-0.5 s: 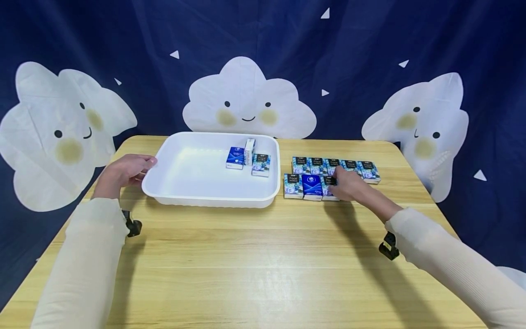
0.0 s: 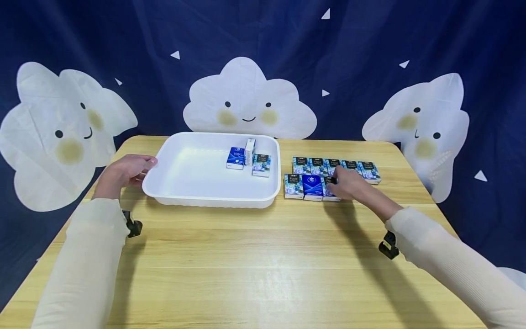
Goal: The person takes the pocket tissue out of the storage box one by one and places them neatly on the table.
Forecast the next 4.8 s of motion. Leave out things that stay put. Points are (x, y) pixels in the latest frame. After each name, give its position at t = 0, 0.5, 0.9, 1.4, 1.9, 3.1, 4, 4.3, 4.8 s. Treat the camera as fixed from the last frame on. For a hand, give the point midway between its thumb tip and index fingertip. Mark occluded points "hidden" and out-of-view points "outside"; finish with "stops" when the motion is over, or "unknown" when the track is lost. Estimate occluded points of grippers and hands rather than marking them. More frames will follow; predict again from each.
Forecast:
right hand: (330, 182) (329, 170) (313, 163) (279, 158) (256, 166) (251, 188) (248, 180) (249, 181) (252, 176)

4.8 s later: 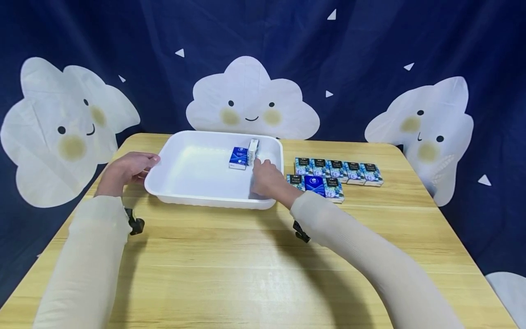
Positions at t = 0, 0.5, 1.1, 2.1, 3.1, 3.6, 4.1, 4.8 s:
teal floral tissue pack: hidden (250, 175) (254, 167) (311, 149) (355, 182) (355, 194) stops
right hand: (254, 176) (251, 172) (252, 168) (311, 139) (359, 174) (362, 185) (365, 190) (355, 197)

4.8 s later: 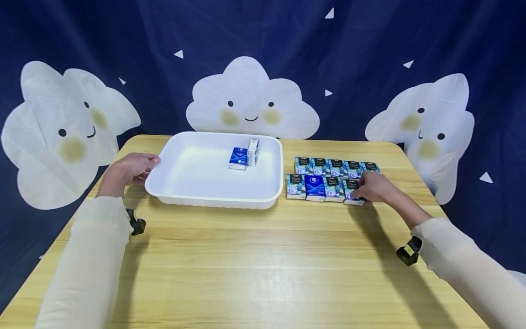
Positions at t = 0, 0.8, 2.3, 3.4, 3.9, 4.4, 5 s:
right hand: (356, 196) (354, 192) (321, 163) (254, 155) (246, 151) (246, 152) (255, 155)

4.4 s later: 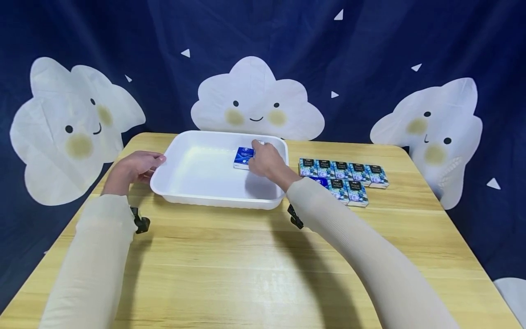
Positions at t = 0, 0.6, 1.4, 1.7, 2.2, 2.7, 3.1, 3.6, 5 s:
teal floral tissue pack: (260, 150) (260, 156) (261, 157) (266, 155) (284, 143) (319, 145) (354, 154) (380, 173) (382, 200)
right hand: (252, 152) (260, 155) (261, 155) (266, 153) (286, 140) (322, 140) (355, 149) (382, 166) (387, 204)

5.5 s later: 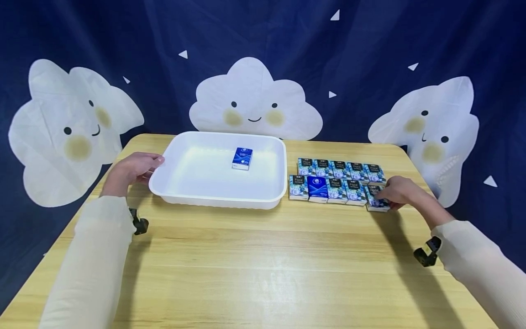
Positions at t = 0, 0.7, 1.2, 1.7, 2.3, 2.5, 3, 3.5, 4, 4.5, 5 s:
right hand: (380, 199) (377, 197) (377, 195) (376, 183) (343, 173) (328, 169) (289, 157) (268, 164) (254, 170) (244, 165) (243, 171)

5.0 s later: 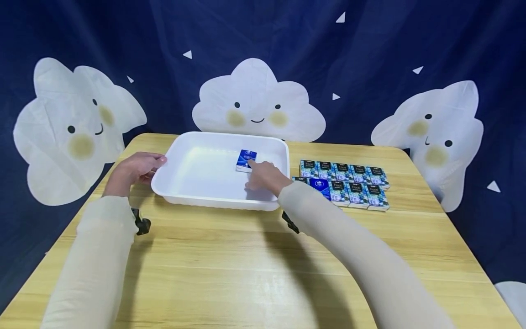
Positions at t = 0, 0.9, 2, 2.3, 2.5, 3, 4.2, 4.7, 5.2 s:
dark blue tissue pack: (246, 161) (253, 177) (253, 182) (254, 183) (255, 183) (260, 181) (266, 165) (291, 153) (332, 156)
right hand: (246, 172) (258, 189) (244, 181) (250, 180) (251, 178) (252, 176) (265, 160) (290, 147) (331, 150)

